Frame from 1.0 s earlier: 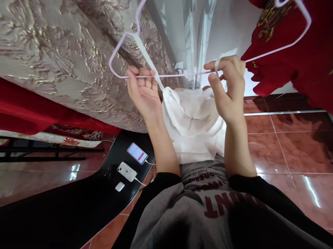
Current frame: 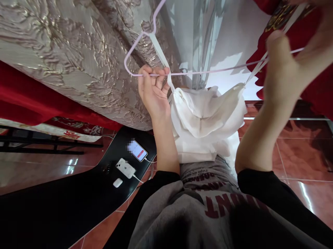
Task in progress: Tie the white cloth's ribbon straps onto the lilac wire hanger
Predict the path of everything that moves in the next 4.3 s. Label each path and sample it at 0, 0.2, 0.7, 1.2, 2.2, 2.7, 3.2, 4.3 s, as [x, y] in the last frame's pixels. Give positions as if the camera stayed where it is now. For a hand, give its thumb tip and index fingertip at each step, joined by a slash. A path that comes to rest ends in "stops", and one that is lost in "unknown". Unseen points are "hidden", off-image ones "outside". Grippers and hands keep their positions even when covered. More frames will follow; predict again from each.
lilac wire hanger: [214, 71] [206, 74] [207, 76] [204, 74] [203, 76] [204, 76] [214, 72] [212, 75]
white cloth with ribbon straps: [204, 124] [200, 125] [199, 125] [193, 124] [203, 125] [205, 125] [208, 125] [198, 124]
left hand: [141, 72]/[149, 73] [147, 71]/[158, 73] [151, 77]/[167, 83] [129, 76]/[114, 62] [157, 62]/[165, 74] [157, 62]/[165, 73] [168, 70]/[174, 75] [138, 48]/[134, 39]
right hand: [274, 34]/[273, 8] [205, 79]/[204, 76] [215, 80]/[208, 78] [208, 83]/[202, 75] [282, 26]/[272, 26] [298, 58]/[299, 44] unknown

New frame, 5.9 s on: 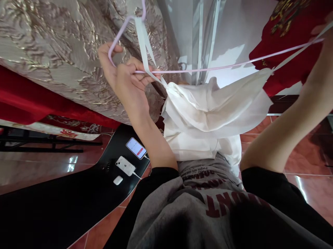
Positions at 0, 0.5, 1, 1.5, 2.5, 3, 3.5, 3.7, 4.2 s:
lilac wire hanger: [214, 68] [213, 66] [210, 59] [202, 66] [204, 65] [203, 70] [204, 68] [208, 67] [208, 69]
white cloth with ribbon straps: [206, 119] [204, 119] [198, 120] [195, 122] [198, 121] [200, 120] [203, 121] [201, 122] [190, 120]
left hand: [132, 63]/[114, 50] [128, 61]/[121, 48] [148, 59]/[150, 59] [132, 57]/[154, 62] [143, 57]/[151, 60] [142, 61]/[151, 61] [148, 61]/[157, 62] [150, 61]/[159, 63] [95, 68]/[90, 66]

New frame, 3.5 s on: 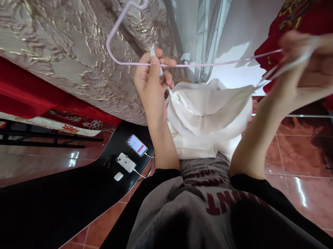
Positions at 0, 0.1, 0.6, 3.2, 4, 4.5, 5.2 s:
lilac wire hanger: [209, 65] [214, 64] [214, 66] [213, 61] [218, 63] [202, 61] [199, 64]
white cloth with ribbon straps: [206, 119] [204, 120] [192, 118] [202, 119] [202, 119] [196, 120] [199, 120]
left hand: [152, 56]/[160, 58] [153, 56]/[163, 59] [97, 63]/[92, 60] [141, 48]/[153, 61] [45, 51]/[67, 0] [139, 56]/[147, 55] [141, 55]/[151, 63]
right hand: [274, 50]/[251, 55] [228, 65]/[228, 69] [225, 71]/[222, 73] unknown

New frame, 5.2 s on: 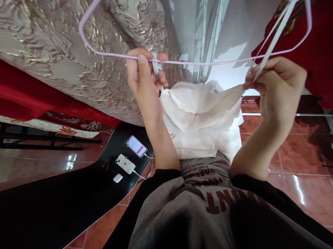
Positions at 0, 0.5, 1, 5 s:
lilac wire hanger: [198, 64] [209, 64] [212, 62] [215, 60]
left hand: [141, 54]/[151, 63] [143, 58]/[151, 64] [147, 59]/[155, 66] [140, 57]/[152, 59]

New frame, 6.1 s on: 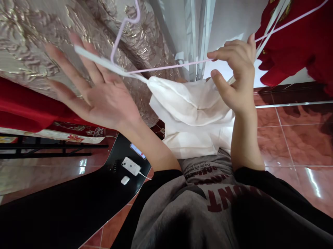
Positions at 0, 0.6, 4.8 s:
lilac wire hanger: [208, 61] [199, 60] [202, 58]
right hand: [212, 74]/[207, 62] [243, 60]/[246, 58] [265, 49]/[293, 20]

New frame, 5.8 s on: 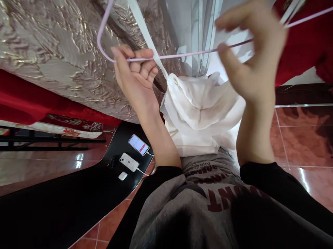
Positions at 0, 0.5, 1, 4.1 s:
left hand: [110, 48]/[127, 58] [139, 63]/[158, 76] [54, 42]/outside [140, 55]/[149, 56]
right hand: [211, 58]/[205, 44] [218, 55]/[213, 57] [216, 61]/[209, 59] [226, 43]/[218, 48]

